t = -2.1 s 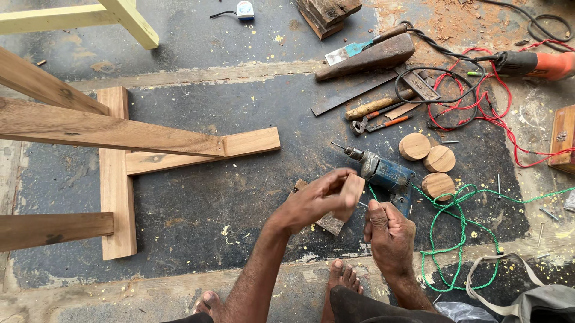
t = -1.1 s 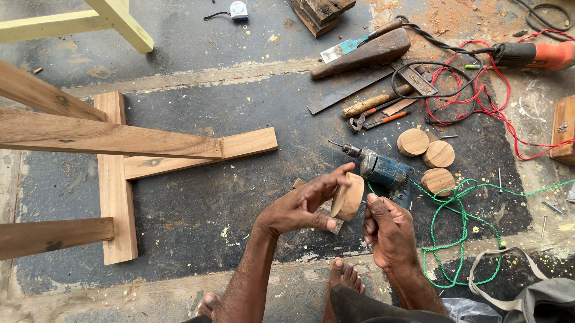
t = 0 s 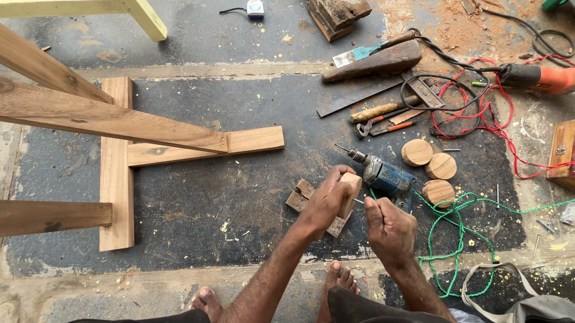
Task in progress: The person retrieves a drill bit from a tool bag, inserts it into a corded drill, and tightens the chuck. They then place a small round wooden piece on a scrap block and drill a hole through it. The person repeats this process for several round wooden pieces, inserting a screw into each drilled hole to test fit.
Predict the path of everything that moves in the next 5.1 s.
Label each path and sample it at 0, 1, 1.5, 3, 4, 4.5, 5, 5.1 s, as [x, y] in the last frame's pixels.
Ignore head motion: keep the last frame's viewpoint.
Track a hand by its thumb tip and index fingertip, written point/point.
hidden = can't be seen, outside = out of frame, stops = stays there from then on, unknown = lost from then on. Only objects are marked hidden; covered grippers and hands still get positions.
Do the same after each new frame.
round wooden disc: [349, 193] [332, 226] [334, 214] [334, 217] [337, 225] [335, 226] [348, 227] [349, 227]
long silver screw: [358, 201] [361, 225] [354, 219] [352, 221] [350, 229] stops
left hand: [349, 187]/[356, 177] [341, 207]/[341, 203] [332, 188]/[349, 191] [333, 193]/[343, 198] [338, 202]/[342, 208] [335, 201]/[341, 210] [360, 225]/[348, 211] [360, 226]/[348, 211]
right hand: [369, 203]/[371, 220] [356, 234]/[352, 236] [362, 227]/[354, 228] [355, 226]/[345, 237] [353, 237]/[344, 241] [349, 236]/[346, 238] [346, 245]/[349, 243] [345, 245]/[348, 245]

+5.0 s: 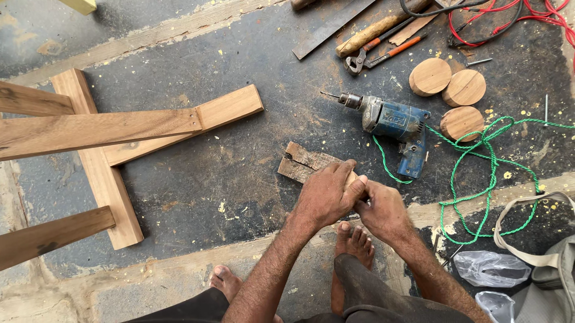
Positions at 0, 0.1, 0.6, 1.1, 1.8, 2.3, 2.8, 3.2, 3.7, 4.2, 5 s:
round wooden disc: [351, 182] [352, 182] [338, 182] [357, 183] [319, 180] [320, 167] [330, 162] [343, 152] [348, 149] stops
long silver screw: [348, 189] [348, 189] [350, 189] [362, 195] [375, 202] [359, 212] stops
blue corded drill: [394, 119] [394, 119] [394, 119] [394, 119] [394, 119] [393, 117] [409, 144] [349, 171] [310, 174] [306, 177] [293, 167]
left hand: [363, 180]/[351, 163] [364, 182]/[351, 163] [339, 160]/[349, 160] [358, 174]/[359, 160] [311, 156]/[333, 156] [329, 177]/[313, 149] [343, 180]/[317, 145] [355, 168]/[328, 137] [359, 167]/[332, 132] [364, 169]/[336, 132] [363, 165]/[332, 129]
right hand: [354, 199]/[358, 196] [353, 199]/[358, 198] [353, 194]/[361, 192] [359, 198]/[365, 197] [371, 205]/[378, 204] [417, 132]/[413, 131] [458, 181]/[457, 148] [428, 193]/[428, 160] [381, 190]/[396, 138] [384, 192]/[395, 132] [371, 177]/[384, 149]

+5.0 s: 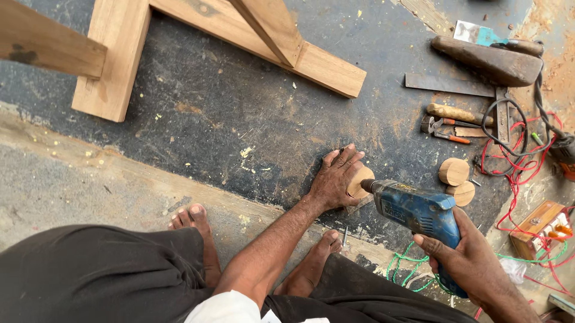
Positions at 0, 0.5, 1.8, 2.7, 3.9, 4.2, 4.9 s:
blue corded drill: [415, 208] [416, 212] [425, 196] [417, 197] [409, 212] [413, 214] [506, 248]
right hand: [413, 235]/[425, 219] [417, 237]/[428, 223] [433, 220]/[438, 204] [422, 219]/[430, 201] [406, 238]/[419, 220] [410, 240]/[423, 226] [507, 284]/[507, 258]

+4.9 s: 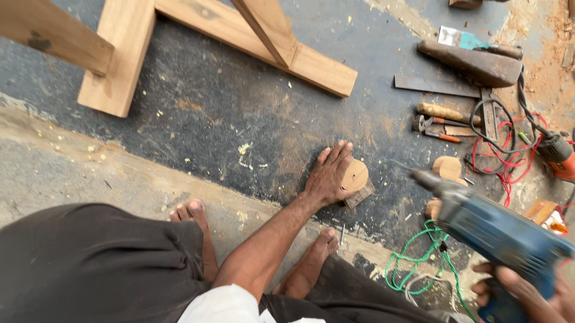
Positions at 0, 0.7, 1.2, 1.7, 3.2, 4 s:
round wooden disc: [354, 176] [423, 203] [399, 177] [390, 173] [405, 162] [399, 162]
long silver screw: [341, 235] [341, 235] [341, 235] [341, 235] [399, 179] [384, 165]
blue corded drill: [499, 238] [411, 209] [393, 170] [394, 169] [448, 188] [448, 188]
left hand: [356, 194]/[353, 152] [430, 234]/[421, 177] [407, 182]/[384, 147] [398, 171]/[379, 150] [401, 169]/[391, 143] [399, 150]/[394, 139]
right hand: [502, 273]/[501, 249] [416, 233]/[395, 224] [399, 187]/[385, 180] [404, 185]/[387, 179] [410, 196]/[415, 190] [398, 177]/[393, 171]

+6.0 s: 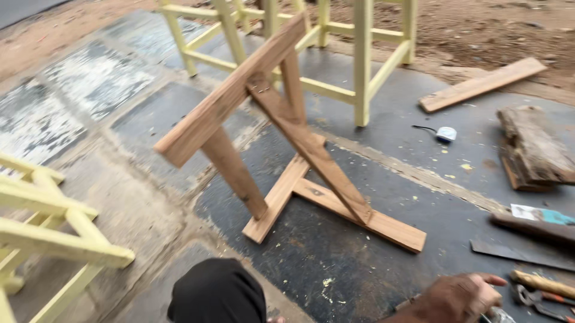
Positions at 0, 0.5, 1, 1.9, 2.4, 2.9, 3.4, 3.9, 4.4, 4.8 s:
round wooden disc: [486, 294] [484, 274] [478, 284] [465, 304] [472, 308] [459, 308] [459, 312] outside outside outside
left hand: [481, 276]/[496, 286] [480, 273]/[492, 268] [491, 285]/[491, 260] outside/[463, 286] outside/[476, 296] [451, 300]/[457, 278] [458, 313]/[460, 291] outside/[509, 314] outside outside

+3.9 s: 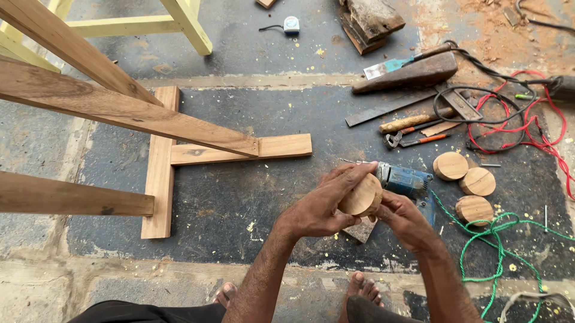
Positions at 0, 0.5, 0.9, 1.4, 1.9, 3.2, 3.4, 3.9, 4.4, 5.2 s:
round wooden disc: [361, 195] [363, 219] [405, 257] [403, 272] [391, 274] [322, 237] [304, 231] [306, 229] [306, 229] [357, 234]
left hand: [359, 225]/[371, 165] [367, 198]/[354, 211] [411, 266]/[410, 247] [394, 269]/[402, 257] [386, 267]/[378, 253] [319, 214]/[321, 224] [305, 214]/[297, 216] [305, 218]/[293, 211] [305, 219]/[293, 215] [383, 275]/[403, 262]
right hand: [373, 207]/[360, 203] [370, 224]/[372, 220] [403, 280]/[402, 284] [377, 288]/[369, 293] [363, 277]/[361, 281] [369, 283]/[364, 294] outside outside outside outside

